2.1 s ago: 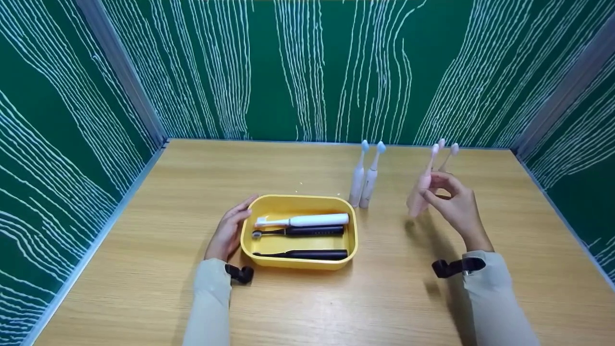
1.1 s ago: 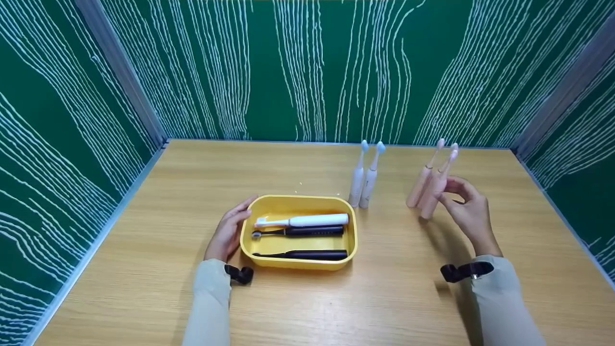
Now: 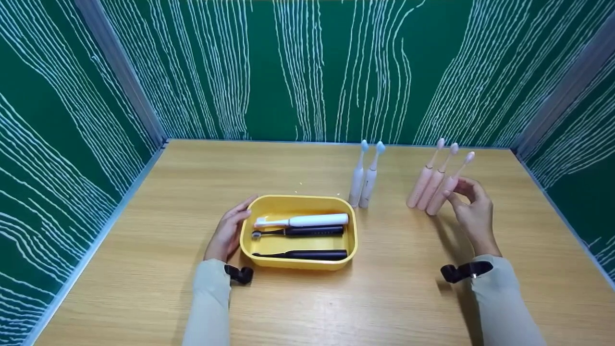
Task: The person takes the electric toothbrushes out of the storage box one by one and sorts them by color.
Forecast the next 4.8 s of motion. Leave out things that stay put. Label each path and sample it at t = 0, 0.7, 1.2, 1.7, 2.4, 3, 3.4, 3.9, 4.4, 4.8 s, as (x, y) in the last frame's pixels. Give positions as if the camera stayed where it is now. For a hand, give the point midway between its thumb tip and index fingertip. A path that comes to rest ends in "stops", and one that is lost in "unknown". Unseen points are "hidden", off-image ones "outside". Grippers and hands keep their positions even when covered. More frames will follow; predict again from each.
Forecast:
right hand: (462, 183) (462, 182) (462, 181) (462, 182) (474, 180) (475, 176) (463, 175) (432, 177) (392, 186) (370, 192)

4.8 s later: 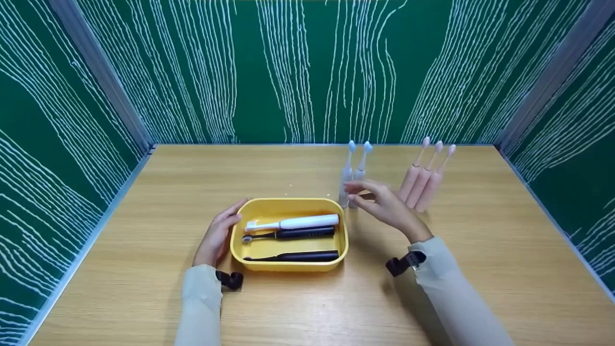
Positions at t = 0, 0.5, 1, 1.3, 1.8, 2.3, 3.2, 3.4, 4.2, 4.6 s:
right hand: (360, 191) (345, 194) (334, 197) (328, 199) (322, 202) (318, 205) (315, 215) (317, 217) (320, 223) (321, 224)

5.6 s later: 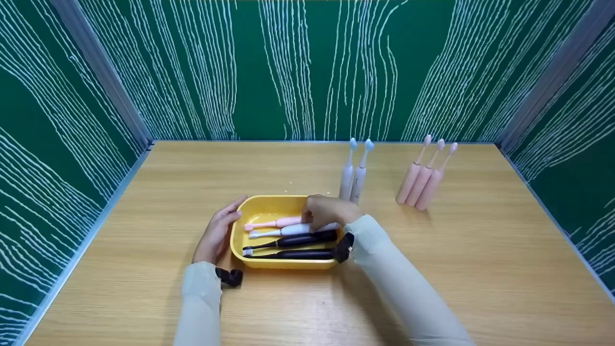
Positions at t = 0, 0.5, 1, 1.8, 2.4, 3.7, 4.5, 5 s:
white electric toothbrush: (296, 230) (296, 231) (296, 233) (296, 227) (294, 222) (301, 194) (319, 179) (329, 175)
right hand: (320, 227) (321, 230) (321, 234) (320, 227) (319, 222) (330, 201) (342, 187) (348, 184)

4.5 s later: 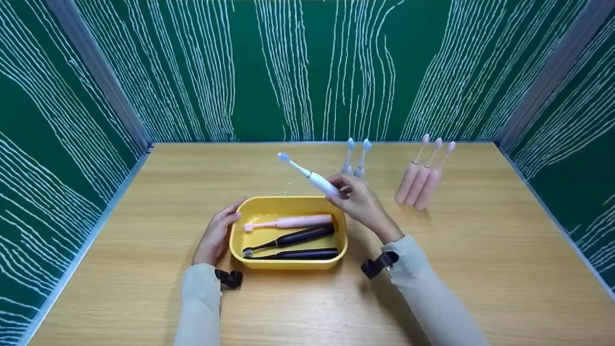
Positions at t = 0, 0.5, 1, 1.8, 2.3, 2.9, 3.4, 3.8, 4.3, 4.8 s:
white electric toothbrush: (317, 180) (327, 176) (341, 174) (359, 176) (368, 176) stops
right hand: (340, 188) (346, 185) (356, 182) (373, 183) (380, 184) stops

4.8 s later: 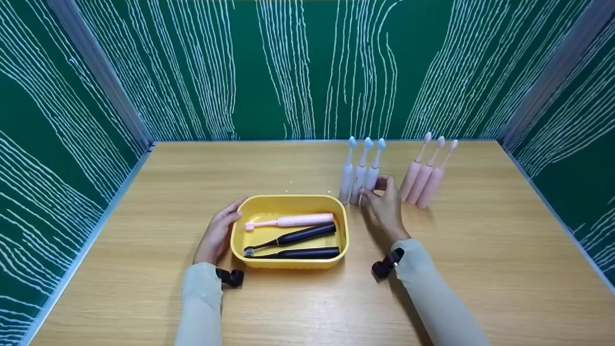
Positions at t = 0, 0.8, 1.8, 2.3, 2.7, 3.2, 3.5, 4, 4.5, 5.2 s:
right hand: (380, 183) (381, 181) (391, 176) (387, 175) (375, 174) (352, 176) (339, 180) (322, 186) (314, 198) (308, 210)

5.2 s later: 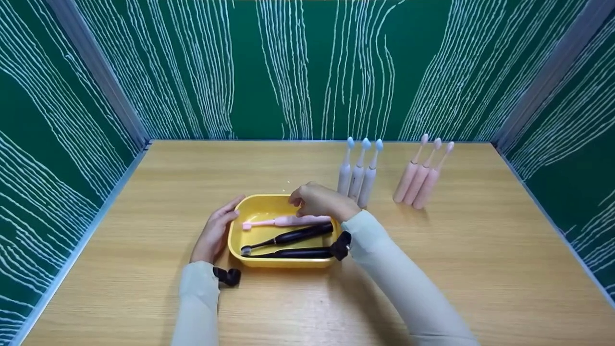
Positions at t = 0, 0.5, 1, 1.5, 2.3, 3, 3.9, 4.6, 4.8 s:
right hand: (305, 209) (309, 211) (308, 215) (307, 216) (315, 220) (315, 220) (313, 221) (310, 219) (311, 216)

